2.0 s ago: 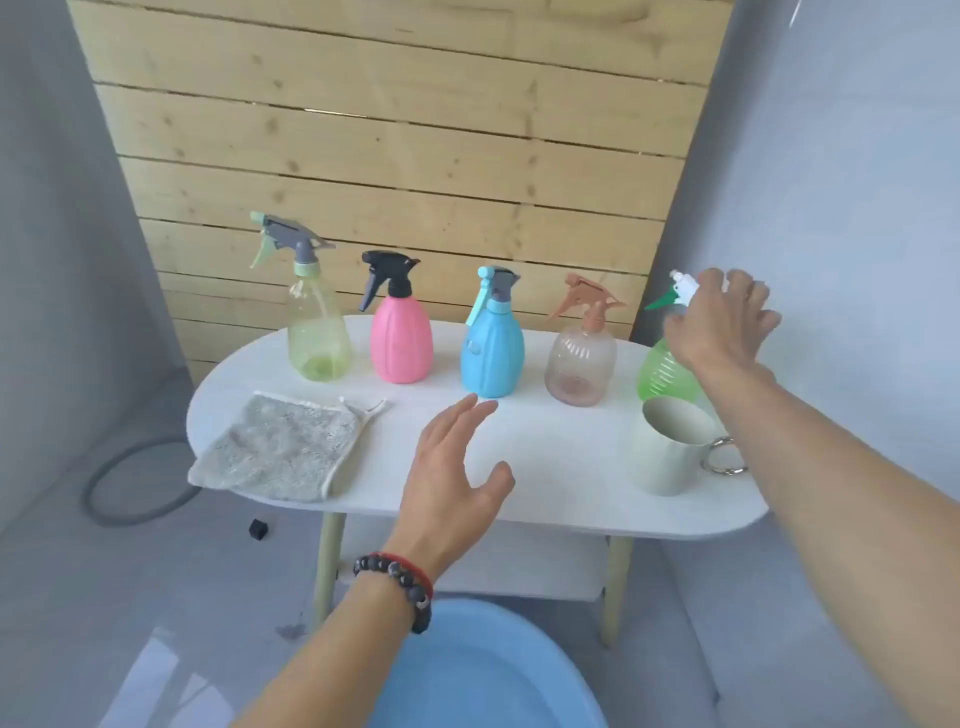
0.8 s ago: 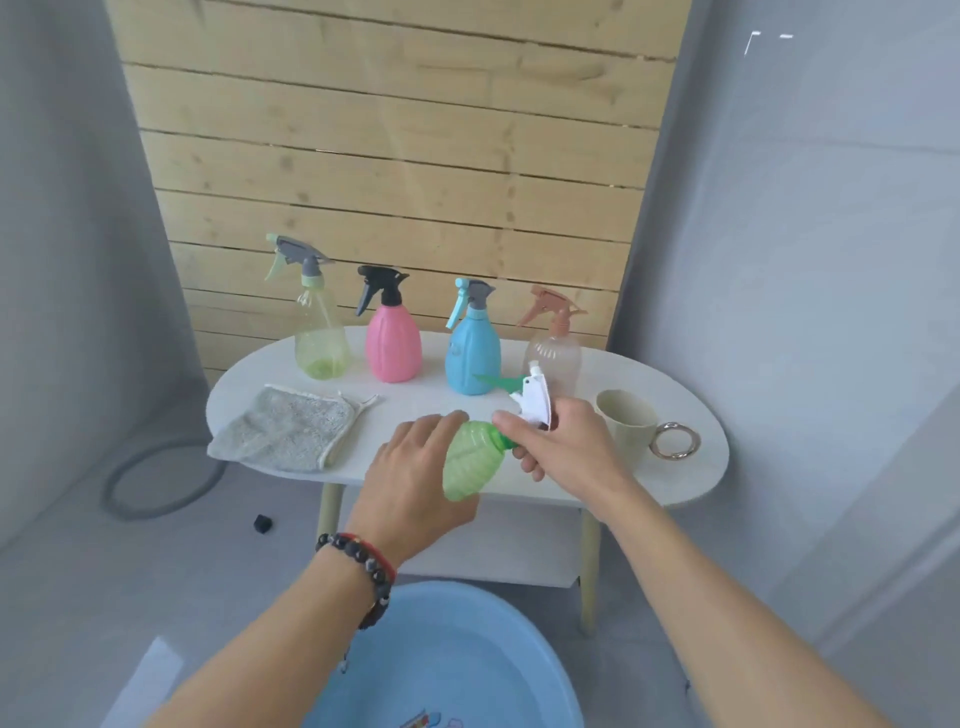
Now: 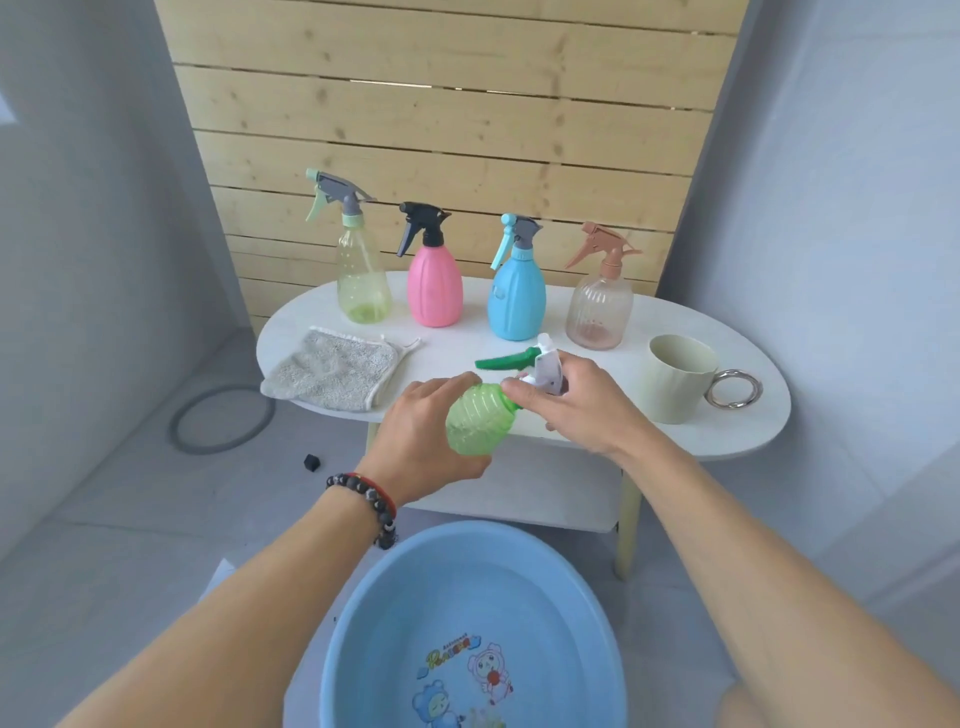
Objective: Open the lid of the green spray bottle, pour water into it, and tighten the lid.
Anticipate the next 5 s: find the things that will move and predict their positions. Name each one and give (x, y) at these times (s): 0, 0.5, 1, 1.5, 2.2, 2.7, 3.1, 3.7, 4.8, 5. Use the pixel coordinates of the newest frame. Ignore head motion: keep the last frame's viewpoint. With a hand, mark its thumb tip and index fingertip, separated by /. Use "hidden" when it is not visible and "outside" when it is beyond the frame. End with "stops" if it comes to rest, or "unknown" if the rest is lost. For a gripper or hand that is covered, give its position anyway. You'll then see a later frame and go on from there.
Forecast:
green ribbed spray bottle body: (478, 420) (480, 430) (406, 418) (419, 417) (463, 437) (451, 507) (425, 585) (422, 651) (454, 593) (453, 597)
white spray head with green trigger: (545, 369) (549, 382) (618, 355) (553, 397) stops
cream mug with metal ring handle: (677, 378) (677, 378) (677, 378) (677, 378) (677, 378) (598, 451) (528, 653) (521, 660) (528, 556) (527, 551)
left hand: (489, 462)/(477, 382) (485, 471)/(478, 390) (420, 451)/(389, 392) (432, 450)/(402, 384) (475, 473)/(454, 398) (454, 550)/(450, 477) (414, 626)/(418, 554) (416, 698)/(413, 621) (446, 631)/(464, 543) (444, 633)/(460, 550)
right hand: (505, 386)/(521, 379) (509, 394)/(529, 398) (588, 353)/(589, 372) (553, 370)/(582, 393) (712, 365)/(718, 392) (638, 446)/(648, 462) (559, 631)/(547, 643) (548, 710)/(536, 663) (580, 549)/(606, 570) (576, 544)/(598, 568)

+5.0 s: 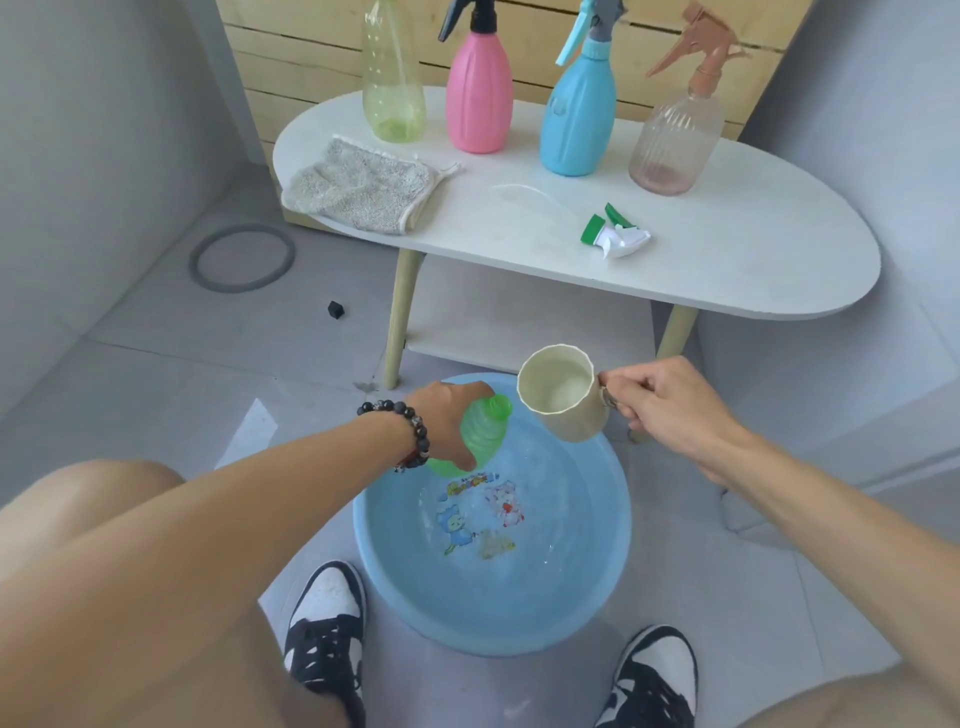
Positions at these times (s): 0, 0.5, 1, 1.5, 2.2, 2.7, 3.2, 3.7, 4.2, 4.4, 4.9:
green ribbed spray bottle body: (478, 434) (480, 447) (485, 446) (483, 457) (481, 461) (483, 464) (486, 467) (492, 466) stops
cream mug with metal ring handle: (562, 392) (558, 406) (564, 401) (564, 400) (567, 393) (570, 390) (569, 386) (567, 381) (567, 375) (565, 375) (560, 371)
left hand: (472, 459)/(490, 391) (475, 477)/(489, 409) (482, 475)/(495, 405) (474, 485)/(491, 417) (478, 491)/(490, 419) (480, 497)/(488, 421) (488, 496)/(492, 418) (494, 492)/(498, 417) (498, 492)/(500, 416) stops
right hand: (617, 388)/(636, 412) (613, 398)/(629, 420) (614, 385)/(613, 403) (615, 387)/(624, 418) (619, 383)/(617, 395) (612, 381)/(611, 389) (610, 379)/(604, 385) (606, 385)/(594, 368) (612, 391)/(596, 360) (614, 393)/(593, 360) (621, 395)/(587, 359)

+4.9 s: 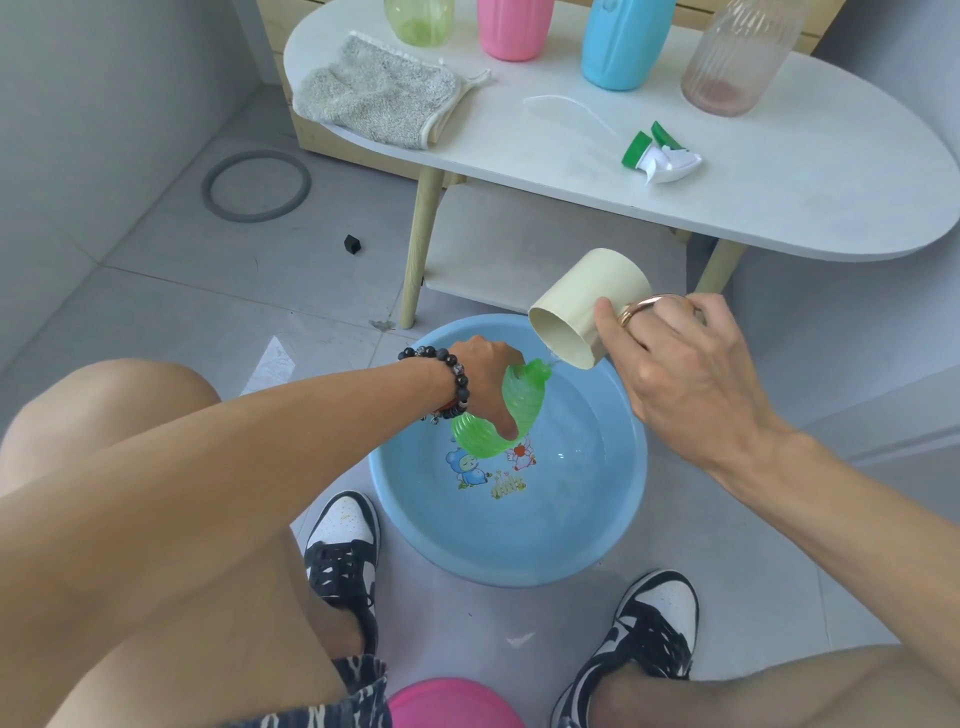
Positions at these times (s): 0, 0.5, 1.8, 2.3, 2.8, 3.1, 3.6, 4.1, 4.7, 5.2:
green ribbed spray bottle body: (513, 407) (486, 401) (477, 377) (505, 377) (512, 387) (510, 389) (505, 397) (504, 403) stops
cream mug with metal ring handle: (590, 306) (584, 345) (585, 322) (596, 318) (592, 326) (590, 326) (595, 323) (599, 320) (596, 319) (588, 313)
left hand: (520, 435)/(519, 357) (498, 423)/(485, 349) (484, 401)/(481, 322) (505, 403)/(512, 324) (510, 416)/(518, 339) (506, 418)/(517, 341) (500, 424)/(511, 348) (503, 430)/(510, 352) (503, 432)/(515, 352) (502, 436)/(516, 358)
right hand: (655, 333)/(620, 294) (618, 342)/(627, 340) (636, 320)/(658, 357) (644, 315)/(680, 353) (640, 326)/(674, 360) (638, 328)/(669, 357) (648, 321)/(676, 358) (652, 316)/(680, 354) (638, 315)/(674, 356) (626, 318)/(661, 350)

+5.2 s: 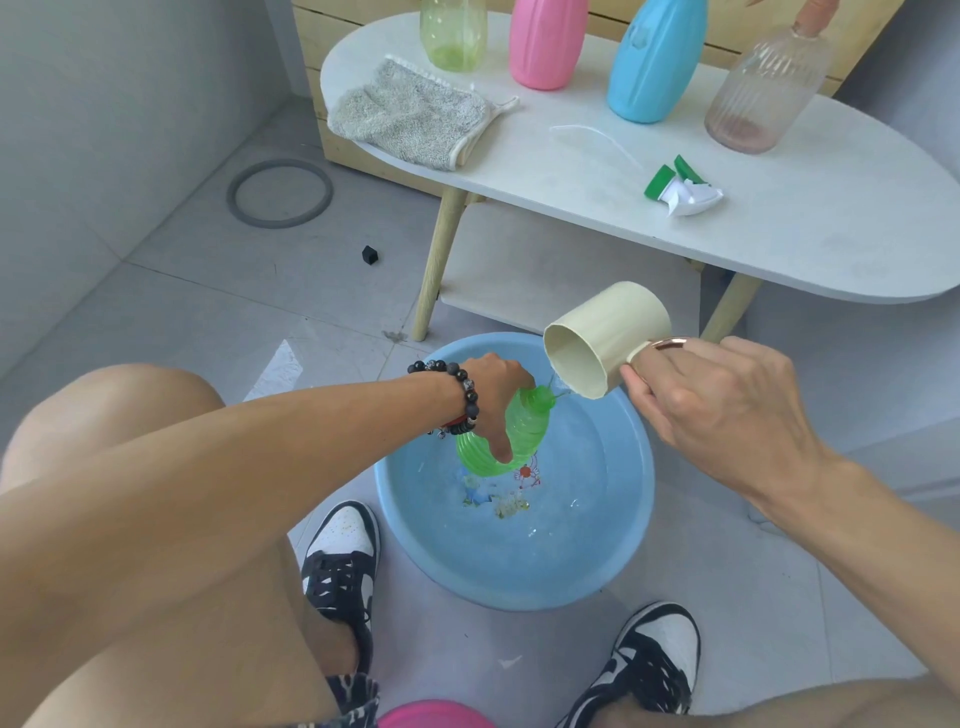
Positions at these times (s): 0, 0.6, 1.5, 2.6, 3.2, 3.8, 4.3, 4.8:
green ribbed spray bottle body: (518, 429) (518, 430) (492, 406) (507, 391) (512, 398) (513, 411) (515, 413) (525, 414)
cream mug with metal ring handle: (606, 339) (601, 333) (552, 454) (635, 338) (604, 345) (599, 354) (607, 349) (618, 344)
left hand: (511, 455)/(529, 378) (521, 457)/(530, 372) (513, 418)/(494, 357) (516, 415)/(523, 338) (518, 430)/(528, 354) (511, 443)/(527, 371) (513, 443)/(528, 372) (527, 448)/(540, 374)
right hand: (644, 347)/(678, 381) (636, 348)/(668, 381) (584, 487)/(568, 483) (692, 339)/(716, 382) (659, 350)/(661, 382) (653, 352)/(668, 386) (663, 350)/(676, 374) (673, 349)/(687, 364)

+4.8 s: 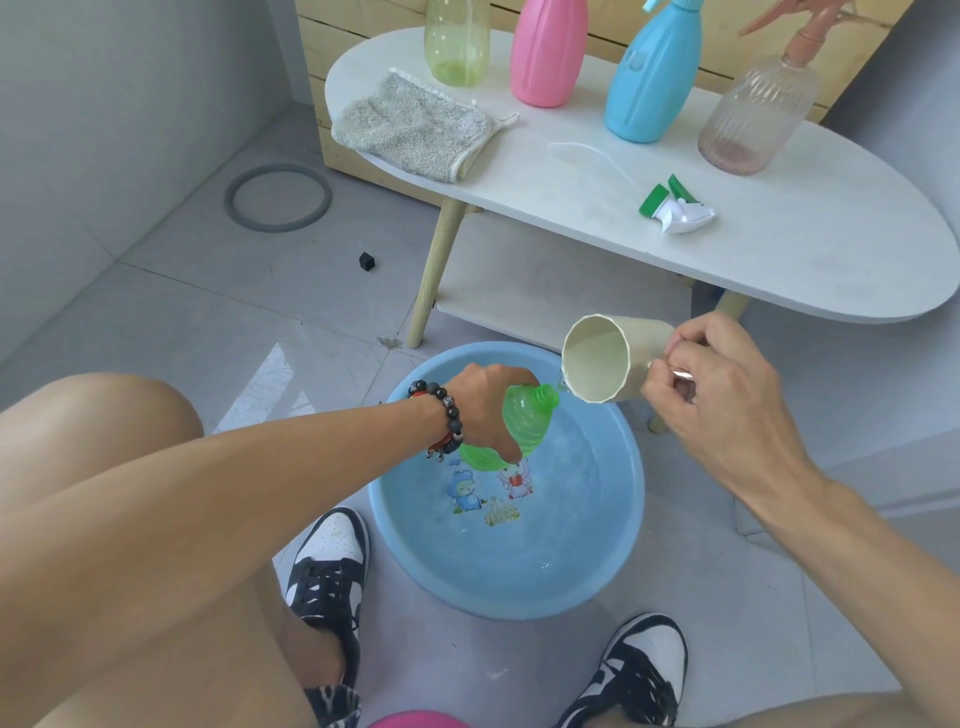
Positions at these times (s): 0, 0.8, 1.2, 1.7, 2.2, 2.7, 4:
green ribbed spray bottle body: (519, 423) (495, 401) (499, 385) (550, 334) (591, 303) (574, 293) (534, 318)
white spray head with green trigger: (678, 212) (678, 212) (678, 212) (678, 212) (678, 212) (665, 204) (844, 203)
cream mug with metal ring handle: (614, 357) (600, 404) (595, 396) (731, 290) (873, 205) (875, 185) (875, 185)
left hand: (521, 456)/(534, 384) (505, 429)/(507, 349) (512, 412)/(511, 333) (575, 364)/(568, 285) (617, 334)/(611, 257) (602, 320)/(591, 242) (552, 343)/(533, 272)
right hand: (665, 362)/(679, 377) (626, 407)/(636, 434) (631, 433)/(636, 444) (801, 305)/(785, 339) (909, 239)/(865, 253) (653, 229)/(658, 184) (813, 191)/(764, 194)

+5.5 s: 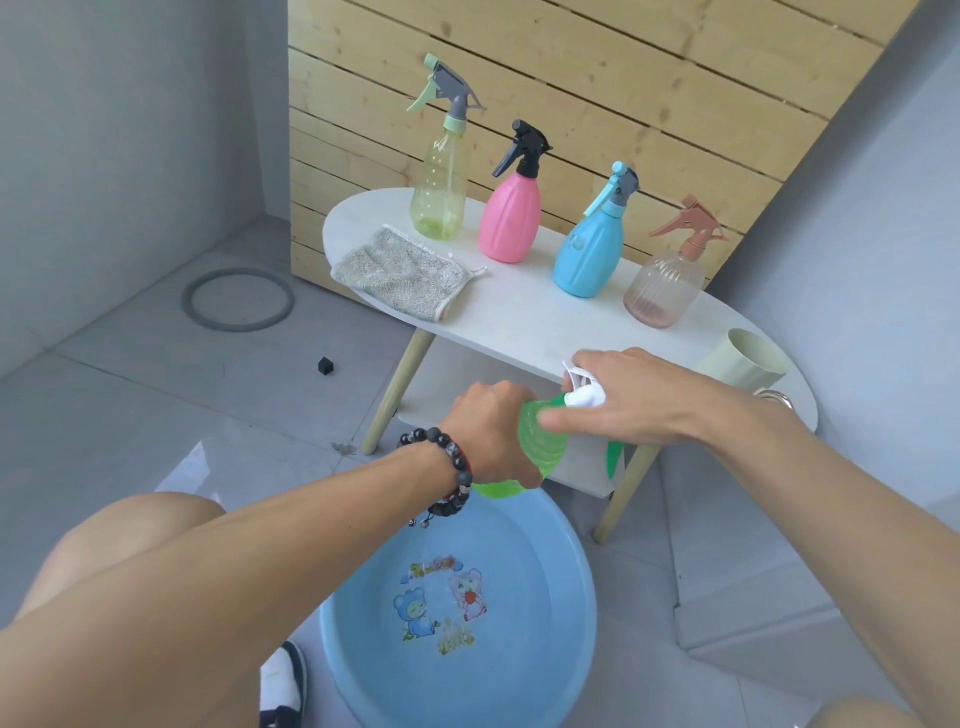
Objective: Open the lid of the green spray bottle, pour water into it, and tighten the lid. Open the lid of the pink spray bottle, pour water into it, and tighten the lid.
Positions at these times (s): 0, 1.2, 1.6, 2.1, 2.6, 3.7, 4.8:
green ribbed spray bottle body: (533, 446) (544, 455) (577, 454) (663, 364) (658, 331) (836, 294) (822, 301)
white spray head with green trigger: (585, 395) (585, 395) (604, 385) (690, 268) (678, 258) (875, 237) (854, 248)
left hand: (543, 475)/(535, 414) (551, 480)/(542, 426) (572, 472)/(552, 420) (644, 371)/(607, 337) (632, 348)/(606, 284) (803, 320)/(777, 266) (700, 319)/(698, 314)
right hand: (546, 413)/(592, 407) (546, 427)/(582, 410) (567, 411)/(599, 414) (761, 273)/(693, 335) (782, 371)/(736, 398) (851, 379)/(848, 365) (841, 383)/(837, 370)

